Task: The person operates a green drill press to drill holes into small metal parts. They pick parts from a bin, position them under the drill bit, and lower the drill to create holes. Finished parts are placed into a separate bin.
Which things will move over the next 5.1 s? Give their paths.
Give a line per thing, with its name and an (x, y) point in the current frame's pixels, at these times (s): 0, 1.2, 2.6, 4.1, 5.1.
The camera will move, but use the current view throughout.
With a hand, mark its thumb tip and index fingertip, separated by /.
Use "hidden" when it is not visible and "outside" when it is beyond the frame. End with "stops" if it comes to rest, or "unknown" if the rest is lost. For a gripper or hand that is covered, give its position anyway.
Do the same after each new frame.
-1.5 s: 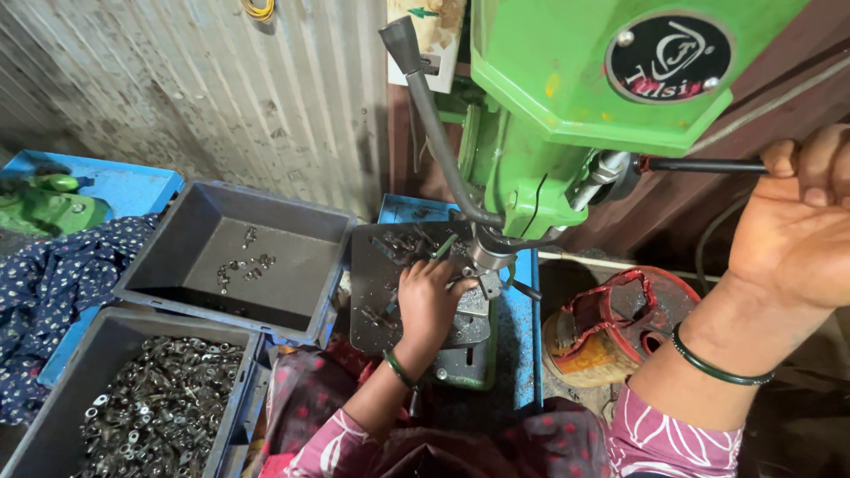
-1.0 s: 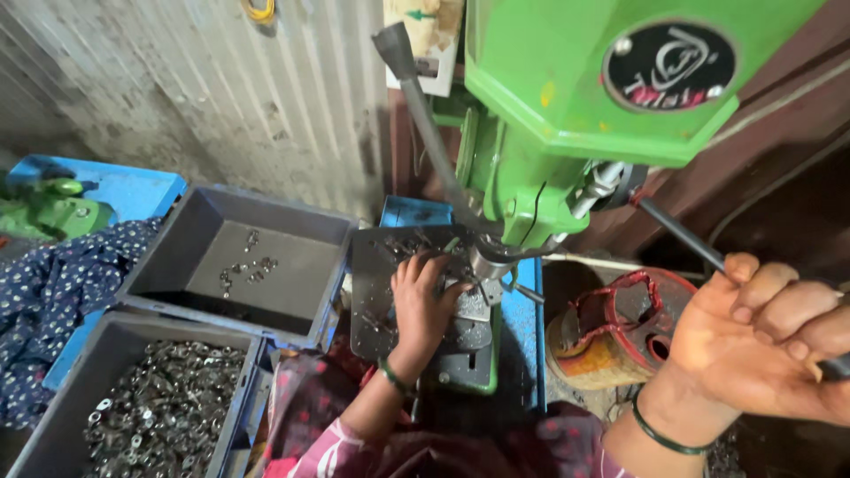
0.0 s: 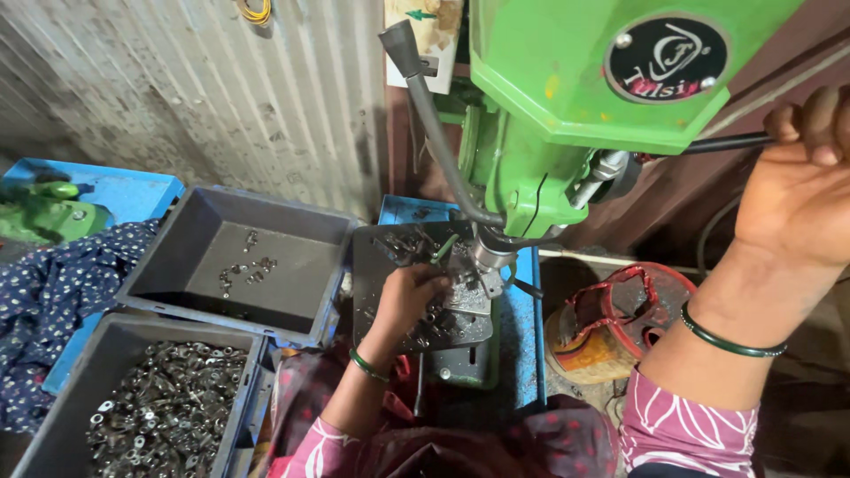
black drill press feed lever: (741, 141) (712, 247) (716, 249) (733, 170) (730, 179)
left hand: (448, 277)/(449, 274) (461, 278)/(455, 267) (462, 279)/(458, 266) (421, 254)/(419, 235) (390, 305)/(383, 285)
right hand: outside/(832, 168) outside/(775, 321) (847, 351)/(777, 346) outside/(811, 213) outside/(797, 229)

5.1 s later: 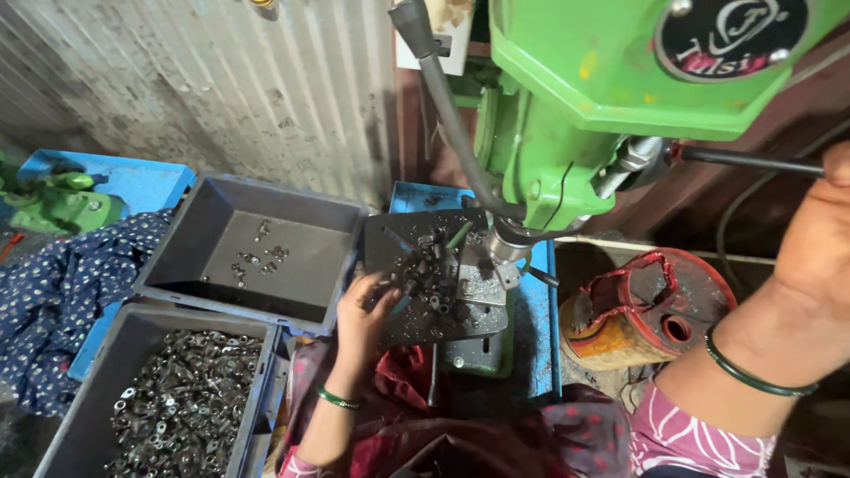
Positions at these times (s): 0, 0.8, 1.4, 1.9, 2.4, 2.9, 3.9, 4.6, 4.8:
black drill press feed lever: (770, 162) (771, 149) (753, 238) (768, 214) (790, 100) (796, 101) (732, 245) (776, 151) (784, 138)
small metal eyelet part: (385, 284) (480, 265) (481, 265) (482, 263) (480, 265) (480, 265) (482, 260) (360, 239) (322, 233)
left hand: (402, 295)/(395, 275) (478, 277)/(467, 267) (474, 272)/(468, 262) (470, 266)/(464, 263) (463, 271)/(456, 260) (467, 278)/(460, 265) (471, 278)/(472, 245) (449, 268)/(444, 245) (362, 249)/(336, 228)
right hand: outside/(845, 216) outside outside/(827, 337) outside outside outside outside/(808, 337) outside outside

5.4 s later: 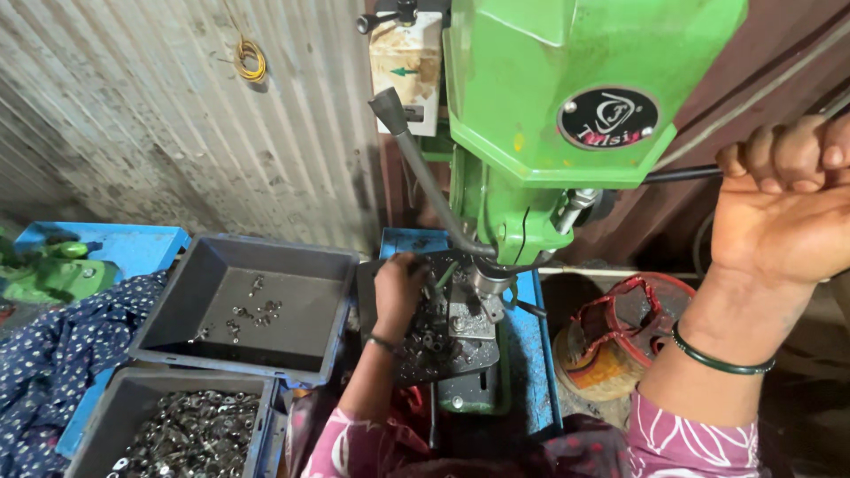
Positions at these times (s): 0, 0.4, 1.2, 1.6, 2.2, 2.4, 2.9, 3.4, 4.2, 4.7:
black drill press feed lever: (697, 173) (698, 174) (702, 261) (696, 263) (711, 131) (708, 132) (709, 132) (712, 208) (702, 248) (719, 153)
small metal eyelet part: hidden (441, 292) (470, 300) (469, 300) (469, 300) (463, 303) (471, 305) (473, 306) (471, 301) (304, 294)
left hand: (432, 258)/(428, 251) (455, 292)/(447, 288) (468, 321)/(455, 286) (423, 310)/(406, 281) (450, 298)/(447, 296) (445, 306)/(444, 294) (466, 318)/(460, 306) (467, 316)/(463, 303) (467, 311)/(463, 295) (372, 291)/(351, 271)
right hand: (845, 162)/(811, 200) outside/(813, 205) outside/(778, 337) outside/(779, 341) (847, 87)/(812, 132) (849, 89)/(807, 132) outside/(802, 142) outside/(803, 269) outside/(787, 317) outside/(793, 165)

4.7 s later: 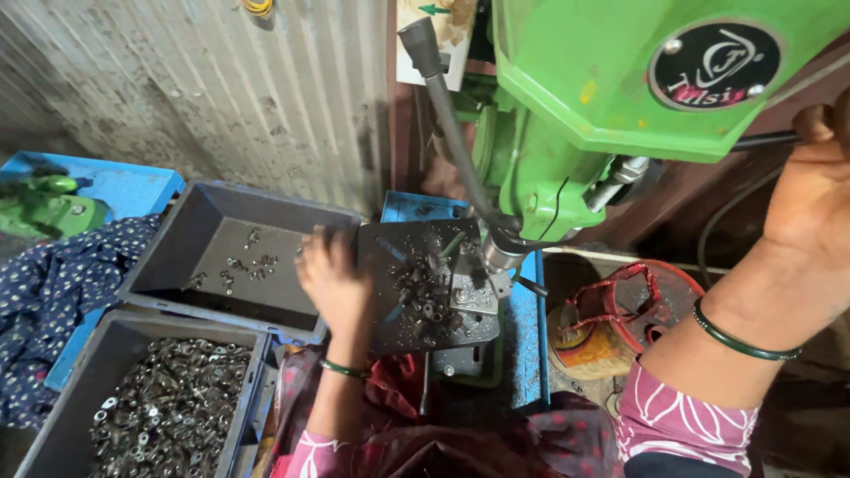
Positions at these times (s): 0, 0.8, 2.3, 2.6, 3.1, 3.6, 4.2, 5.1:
black drill press feed lever: (770, 138) (757, 136) (726, 250) (728, 252) (766, 122) (763, 123) (761, 127) (725, 251)
left hand: (373, 254)/(354, 232) (425, 254)/(429, 249) (469, 297)/(464, 265) (467, 294)/(464, 265) (470, 266)/(460, 267) (462, 275)/(453, 263) (458, 286)/(453, 274) (459, 285)/(464, 261)
right hand: outside outside outside/(792, 334) outside/(792, 336) outside outside outside outside/(799, 335)

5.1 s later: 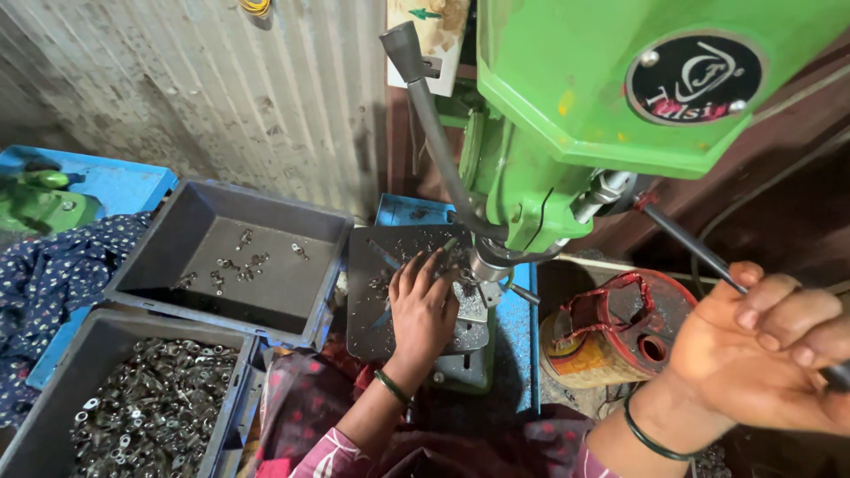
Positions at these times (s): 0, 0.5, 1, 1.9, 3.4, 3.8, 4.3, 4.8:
black drill press feed lever: (717, 264) (718, 267) (766, 161) (748, 163) (712, 269) (727, 240) (728, 248) (719, 273)
left hand: (450, 292)/(455, 267) (429, 288)/(427, 260) (385, 267)/(376, 249) (393, 268)/(384, 249) (450, 284)/(432, 262) (412, 275)/(392, 251) (422, 278)/(396, 246) (411, 277)/(388, 250)
right hand: outside/(789, 352) outside/(785, 363) outside/(834, 190) outside/(837, 185) outside/(774, 361) outside/(815, 308) outside/(812, 329) outside/(784, 361)

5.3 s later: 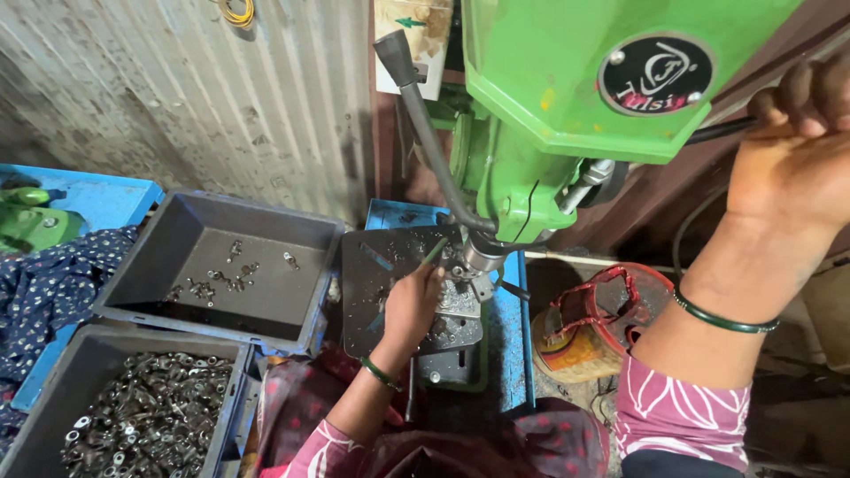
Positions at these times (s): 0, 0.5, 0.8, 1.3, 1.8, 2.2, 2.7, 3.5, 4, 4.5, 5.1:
black drill press feed lever: (726, 129) (719, 131) (723, 132) (720, 139) (692, 252) (696, 256) (733, 104) (697, 254) (720, 174) (734, 135) (723, 139)
left hand: (438, 271)/(434, 274) (433, 275)/(434, 264) (448, 285)/(444, 271) (456, 284)/(450, 272) (449, 283)/(447, 270) (451, 285)/(447, 271) (456, 285)/(452, 270) (455, 282)/(448, 267) (453, 284)/(451, 269) (387, 282)/(386, 267) (427, 285)/(419, 265)
right hand: outside/(834, 154) outside/(815, 158) outside/(814, 160) outside/(818, 175) (846, 365)/(758, 340) outside/(770, 333) outside (808, 338)/(775, 306) outside/(814, 187) outside/(785, 130) outside/(790, 135)

